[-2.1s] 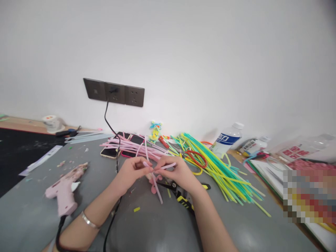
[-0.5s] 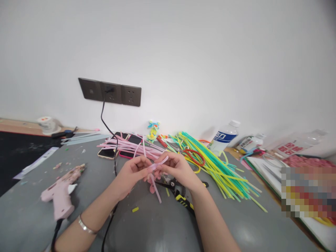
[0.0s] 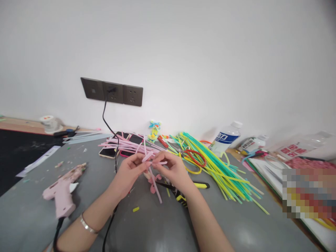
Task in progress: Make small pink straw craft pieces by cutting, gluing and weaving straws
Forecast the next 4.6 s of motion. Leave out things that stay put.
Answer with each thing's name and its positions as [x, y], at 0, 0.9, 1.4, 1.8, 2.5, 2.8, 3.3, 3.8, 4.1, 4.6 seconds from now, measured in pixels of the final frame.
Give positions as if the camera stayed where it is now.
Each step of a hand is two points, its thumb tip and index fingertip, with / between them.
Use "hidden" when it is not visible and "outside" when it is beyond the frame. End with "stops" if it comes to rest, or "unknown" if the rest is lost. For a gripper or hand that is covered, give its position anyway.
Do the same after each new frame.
small folded pink straw piece: [149, 162] [157, 174] [151, 163] [146, 160] [148, 164] [150, 166] [152, 172] [154, 175] [150, 168] [148, 166]
left hand: [152, 163]/[150, 162] [159, 175]/[154, 185] [151, 164]/[149, 160] [147, 159]/[145, 157] [152, 164]/[151, 167] [155, 167]/[153, 170] [159, 176]/[155, 177] [162, 181]/[157, 181] [158, 173]/[153, 173] [156, 170]/[153, 165]
right hand: [151, 163]/[155, 166] [159, 175]/[159, 172] [153, 167]/[156, 164] [149, 162]/[149, 165] [154, 168]/[154, 171] [156, 171]/[156, 174] [156, 177]/[158, 175] [156, 180]/[160, 179] [155, 169]/[154, 171] [152, 167]/[154, 168]

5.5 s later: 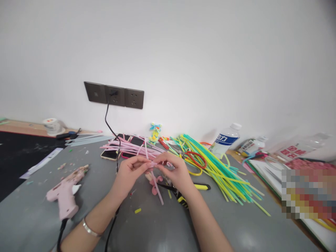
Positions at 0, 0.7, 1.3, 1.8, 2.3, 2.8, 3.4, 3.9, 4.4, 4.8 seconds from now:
small folded pink straw piece: [151, 165] [153, 167] [154, 167] [153, 169] [155, 171] [155, 174] [156, 173] [155, 171] [156, 164] [155, 162]
left hand: [153, 164]/[151, 163] [156, 168]/[152, 168] [156, 167]/[153, 170] [157, 167]/[154, 170] [158, 171]/[154, 175] [159, 172]/[154, 179] [159, 173]/[155, 179] [158, 171]/[155, 176] [153, 162]/[154, 161] [156, 171]/[155, 160]
right hand: [154, 164]/[153, 165] [155, 167]/[154, 167] [152, 167]/[157, 169] [154, 164]/[157, 166] [157, 170]/[156, 168] [157, 168]/[156, 170] [158, 167]/[156, 169] [157, 163]/[155, 166] [162, 159]/[160, 160] [161, 159]/[160, 158]

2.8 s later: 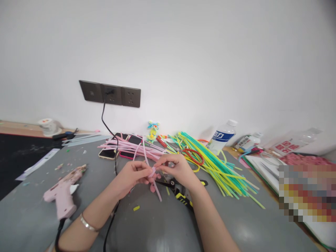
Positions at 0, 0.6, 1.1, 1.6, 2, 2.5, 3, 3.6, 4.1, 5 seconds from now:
small folded pink straw piece: [152, 172] [153, 171] [152, 169] [153, 161] [153, 160] [149, 161] [152, 162] [151, 165] [152, 169] [149, 163]
left hand: [157, 170]/[152, 177] [156, 171]/[153, 177] [155, 168]/[153, 174] [150, 160]/[152, 159] [153, 168]/[153, 158] [149, 165]/[150, 159] [150, 163]/[152, 163] [155, 165]/[149, 176] [158, 168]/[152, 179] [150, 161]/[152, 172]
right hand: [155, 166]/[154, 168] [155, 164]/[154, 167] [154, 161]/[153, 164] [160, 157]/[157, 157] [159, 157]/[157, 156] [155, 159]/[153, 159] [156, 157]/[157, 161] [155, 161]/[153, 161] [155, 166]/[154, 167] [153, 159]/[151, 162]

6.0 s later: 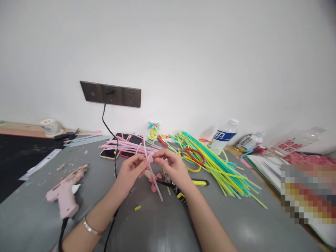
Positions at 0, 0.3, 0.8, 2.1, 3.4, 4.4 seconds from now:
small folded pink straw piece: [150, 159] [151, 159] [150, 166] [149, 163] [151, 161] [152, 160]
left hand: [151, 160]/[147, 167] [151, 159]/[149, 166] [151, 160]/[147, 163] [151, 160]/[148, 165] [149, 159]/[148, 159] [150, 160]/[149, 160]

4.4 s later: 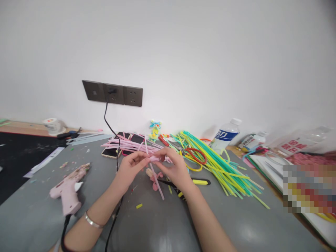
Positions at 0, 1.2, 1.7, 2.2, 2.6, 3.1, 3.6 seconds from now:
small folded pink straw piece: [153, 159] [147, 154] [148, 155] [146, 151] [144, 149] [145, 151] [146, 151]
pink hot glue gun: [68, 188] [68, 188] [106, 163] [150, 133] [175, 153] [173, 155] [172, 155]
left hand: [152, 158]/[150, 158] [147, 154]/[146, 152] [147, 156]/[146, 153] [145, 150]/[144, 147] [141, 151]/[140, 148] [143, 152]/[142, 152] [143, 154]/[143, 153]
right hand: [153, 160]/[154, 158] [47, 223]/[62, 194] unknown

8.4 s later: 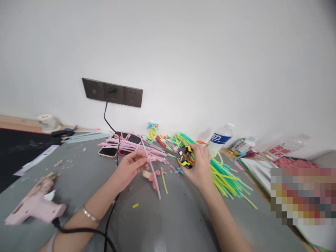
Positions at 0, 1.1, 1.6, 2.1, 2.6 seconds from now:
small folded pink straw piece: [151, 159] [158, 177] stops
black and yellow cutting pliers: [184, 156] [177, 172] [179, 172] stops
left hand: [148, 159]/[147, 158] [156, 173]/[153, 175] stops
right hand: [183, 160]/[186, 148] [180, 171]/[175, 162] [181, 170]/[177, 163] stops

